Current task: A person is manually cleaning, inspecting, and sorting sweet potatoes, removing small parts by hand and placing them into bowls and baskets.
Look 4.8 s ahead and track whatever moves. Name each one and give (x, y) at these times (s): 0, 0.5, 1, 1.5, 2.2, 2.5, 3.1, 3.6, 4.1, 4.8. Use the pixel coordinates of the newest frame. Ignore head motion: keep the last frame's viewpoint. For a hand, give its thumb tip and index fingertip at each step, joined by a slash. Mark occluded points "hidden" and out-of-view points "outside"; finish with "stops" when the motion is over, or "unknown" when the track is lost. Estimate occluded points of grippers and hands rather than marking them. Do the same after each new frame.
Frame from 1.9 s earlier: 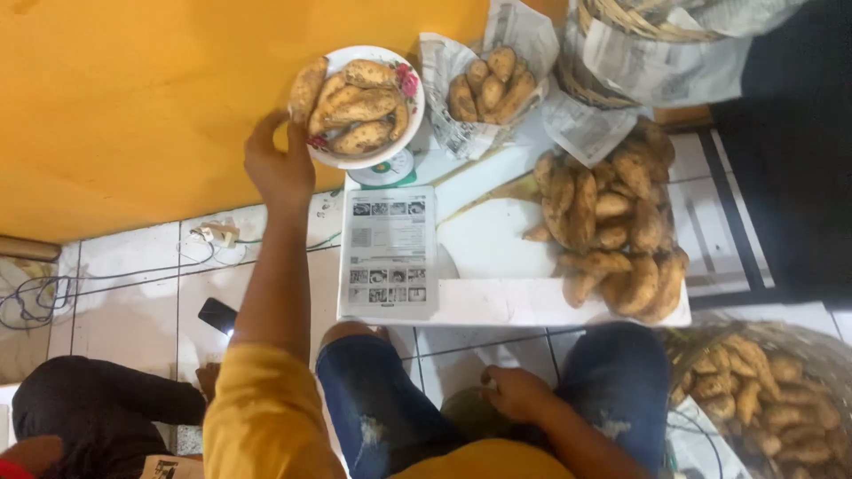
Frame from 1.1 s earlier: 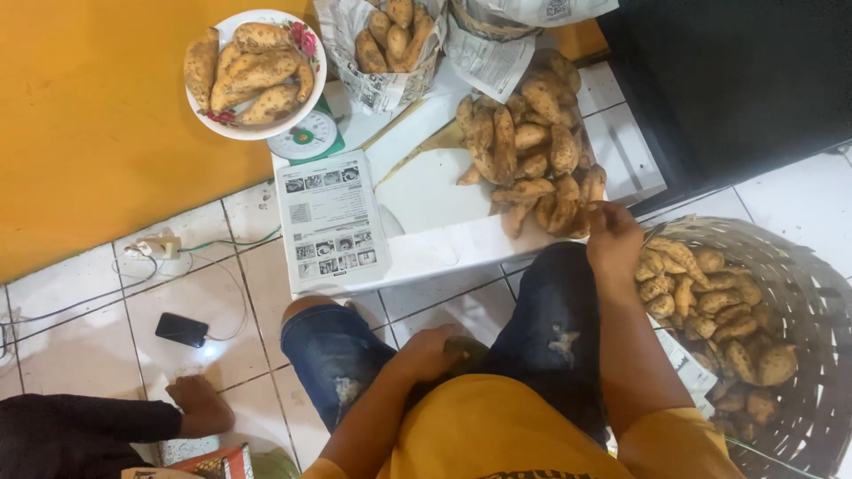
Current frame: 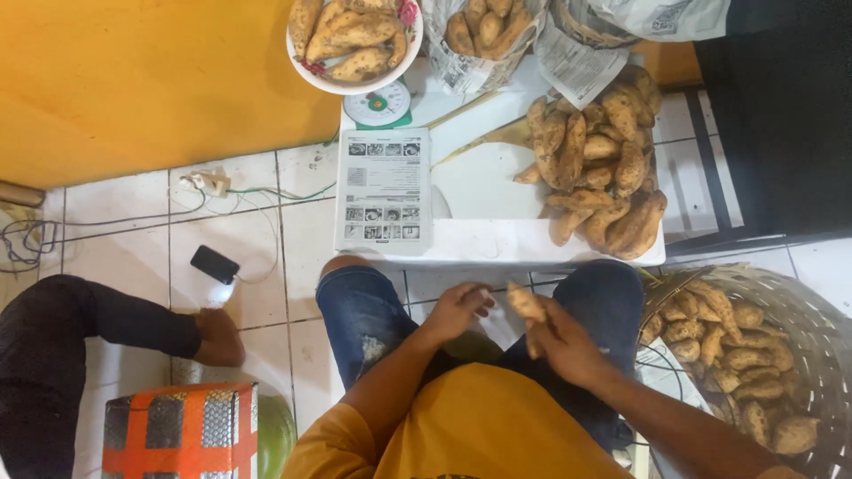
curved pale sweet potato: (527, 305) (492, 277) (501, 268) (487, 259) (480, 266) (474, 258) (494, 288) (495, 273) (497, 274) (506, 277)
left hand: (488, 291)/(491, 288) (493, 282)/(478, 251) (472, 257)/(475, 254) (483, 255)/(483, 244) (477, 257)/(482, 235) (489, 257)/(482, 235) (488, 255)/(503, 291) (506, 273)/(503, 265) (502, 274)/(500, 261) (511, 279)/(514, 289)
right hand: (533, 321)/(527, 302) (493, 288)/(497, 280) (508, 275)/(509, 259) (501, 270)/(506, 247) (521, 250)/(495, 284) (513, 261)/(492, 273) (482, 281)/(486, 257) (533, 236)/(514, 254) (516, 241)/(522, 249) (525, 225)/(504, 247)

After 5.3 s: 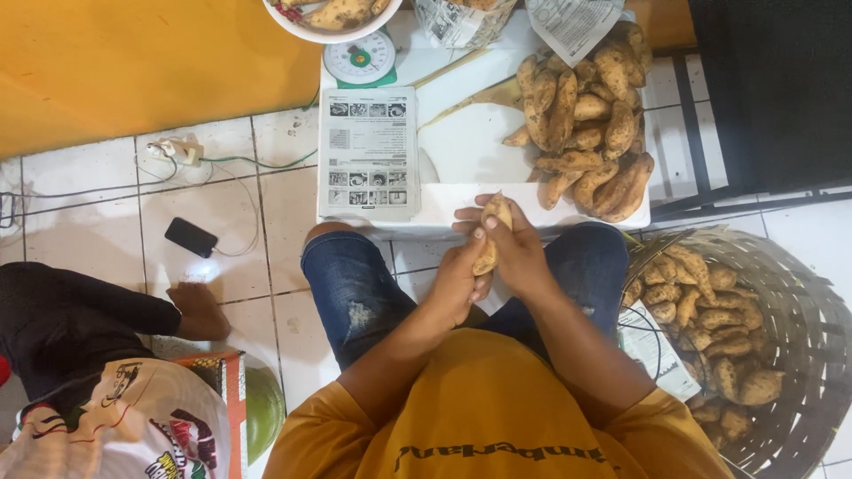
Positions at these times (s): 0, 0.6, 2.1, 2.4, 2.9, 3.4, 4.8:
curved pale sweet potato: (491, 234) (486, 234) (455, 257) (455, 241) (455, 238) (472, 225) (485, 231)
left hand: (479, 227)/(489, 265) (496, 232)/(490, 206) (442, 197)/(437, 230) (422, 176)/(425, 208) (411, 176)/(421, 211) (504, 221)/(491, 224) (463, 229)/(470, 209)
right hand: (490, 215)/(480, 198) (507, 221)/(497, 184) (471, 248)/(463, 271) (456, 259)/(468, 233) (458, 252)/(461, 239) (512, 220)/(477, 256) (485, 244)/(493, 226)

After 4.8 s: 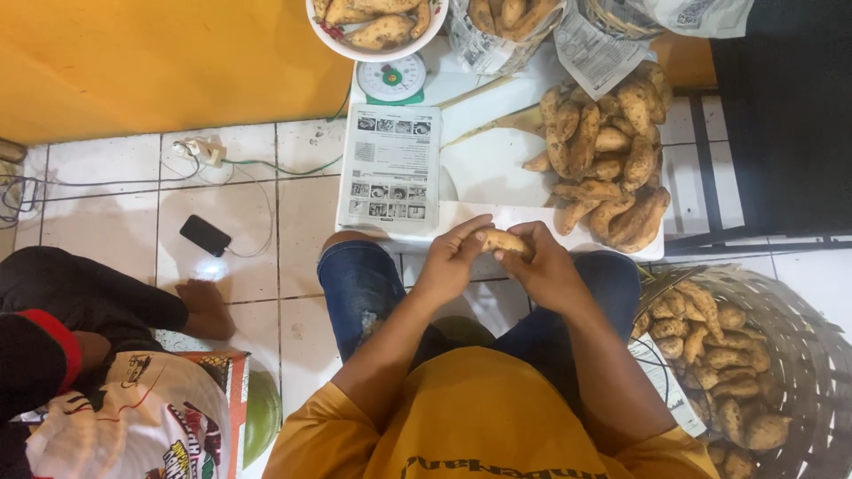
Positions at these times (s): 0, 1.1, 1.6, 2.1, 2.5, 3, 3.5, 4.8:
curved pale sweet potato: (502, 242) (496, 272) (508, 272) (503, 264) (500, 261) (497, 258) (503, 278) (513, 272)
left hand: (480, 239)/(489, 220) (503, 256)/(509, 253) (517, 284)/(511, 268) (500, 260)/(513, 261) (482, 245)/(502, 251) (488, 237)/(499, 246) (518, 261)/(516, 270) (501, 237)/(522, 262)
right hand: (501, 255)/(510, 238) (497, 244)/(498, 223) (511, 225)/(519, 238) (524, 220)/(521, 203) (487, 261)/(477, 227) (479, 274)/(498, 223) (521, 237)/(500, 248) (519, 237)/(520, 216)

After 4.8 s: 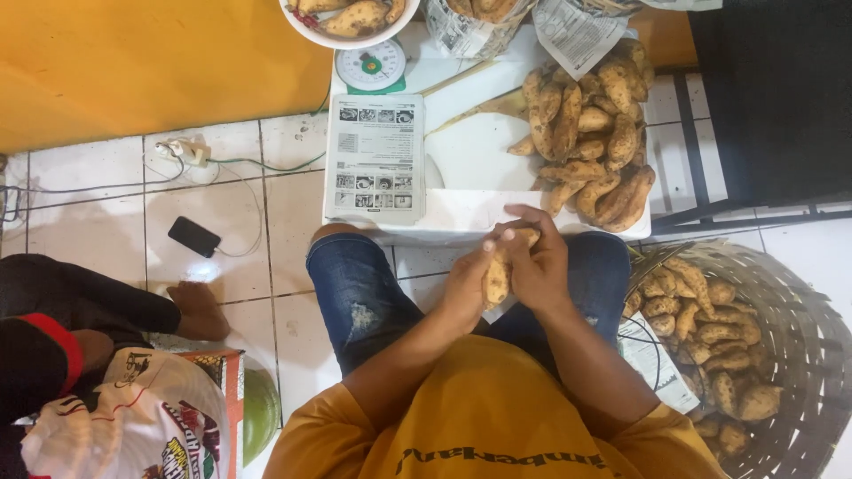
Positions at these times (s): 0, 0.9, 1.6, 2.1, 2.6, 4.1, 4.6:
curved pale sweet potato: (502, 266) (513, 262) (521, 248) (520, 236) (524, 241) (486, 238) (491, 245)
left hand: (488, 231)/(511, 256) (514, 252)/(519, 266) (505, 246)/(510, 258) (484, 236)/(508, 266) (519, 251)/(513, 226) (499, 239)/(489, 211) (499, 236)/(491, 208)
right hand: (507, 231)/(507, 210) (528, 210)/(523, 239) (513, 223)/(516, 229) (503, 235)/(504, 234) (492, 242)/(512, 239) (509, 229)/(486, 236) (516, 220)/(488, 268)

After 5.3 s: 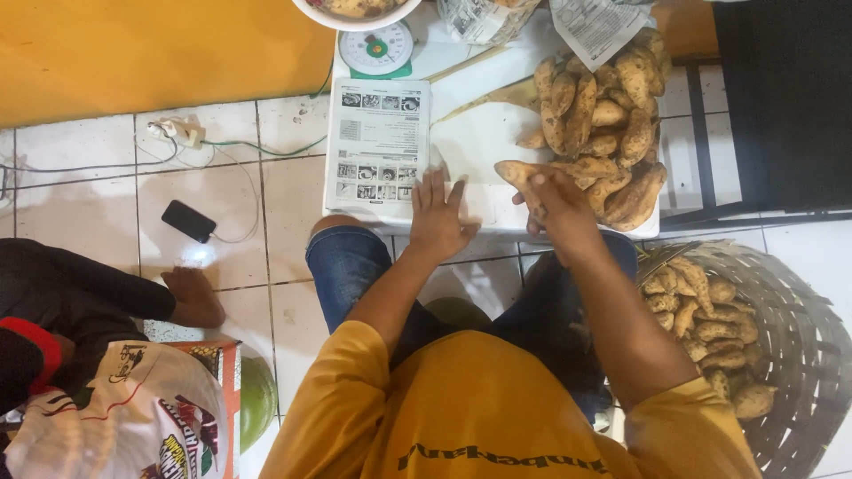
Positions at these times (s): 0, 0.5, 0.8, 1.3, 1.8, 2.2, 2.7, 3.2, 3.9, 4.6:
curved pale sweet potato: (524, 180) (528, 103) (492, 41) outside outside outside outside outside hidden hidden
short speckled sweet potato: (636, 136) (636, 136) (636, 136) (636, 136) (636, 136) (636, 136) (636, 136) (640, 136) (542, 200) (490, 220)
left hand: (476, 222)/(462, 182) (482, 239)/(469, 182) (487, 242)/(470, 183) (478, 221)/(461, 177) (487, 230)/(468, 178) (484, 235)/(466, 181) (482, 238)/(467, 183) (483, 235)/(469, 181) (478, 236)/(468, 180) (483, 243)/(474, 211)
right hand: (541, 177)/(530, 172) (524, 111)/(538, 99) (489, 49)/(500, 28) outside outside (452, 161)/(453, 146) (604, 157)/(615, 143) (617, 144)/(646, 144) (530, 212)/(542, 192) (488, 228)/(497, 204)

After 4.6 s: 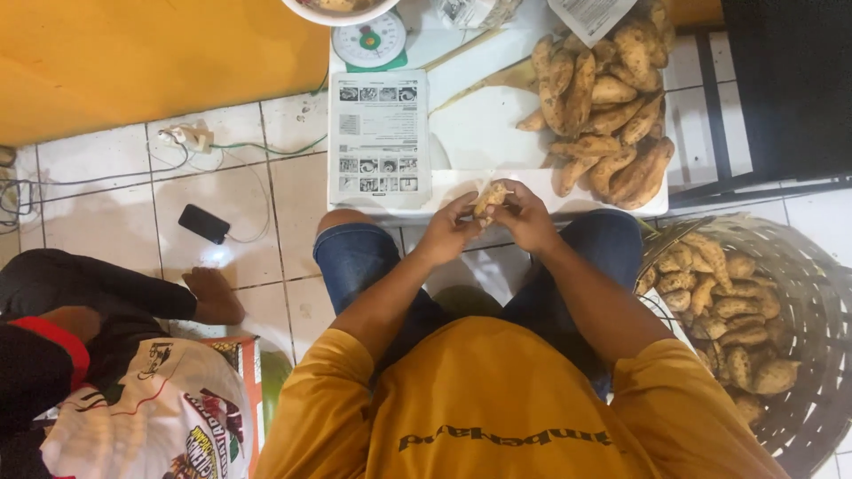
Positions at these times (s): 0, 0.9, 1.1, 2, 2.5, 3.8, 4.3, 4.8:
short speckled sweet potato: (489, 201) (480, 206) stops
left hand: (483, 224)/(473, 193) (480, 221)/(472, 197) (481, 222)/(476, 199) (468, 198)/(474, 200) stops
right hand: (487, 208)/(494, 184) (485, 210)/(490, 198) (486, 209)/(486, 204) (485, 211)/(479, 202) (491, 201)/(487, 196) stops

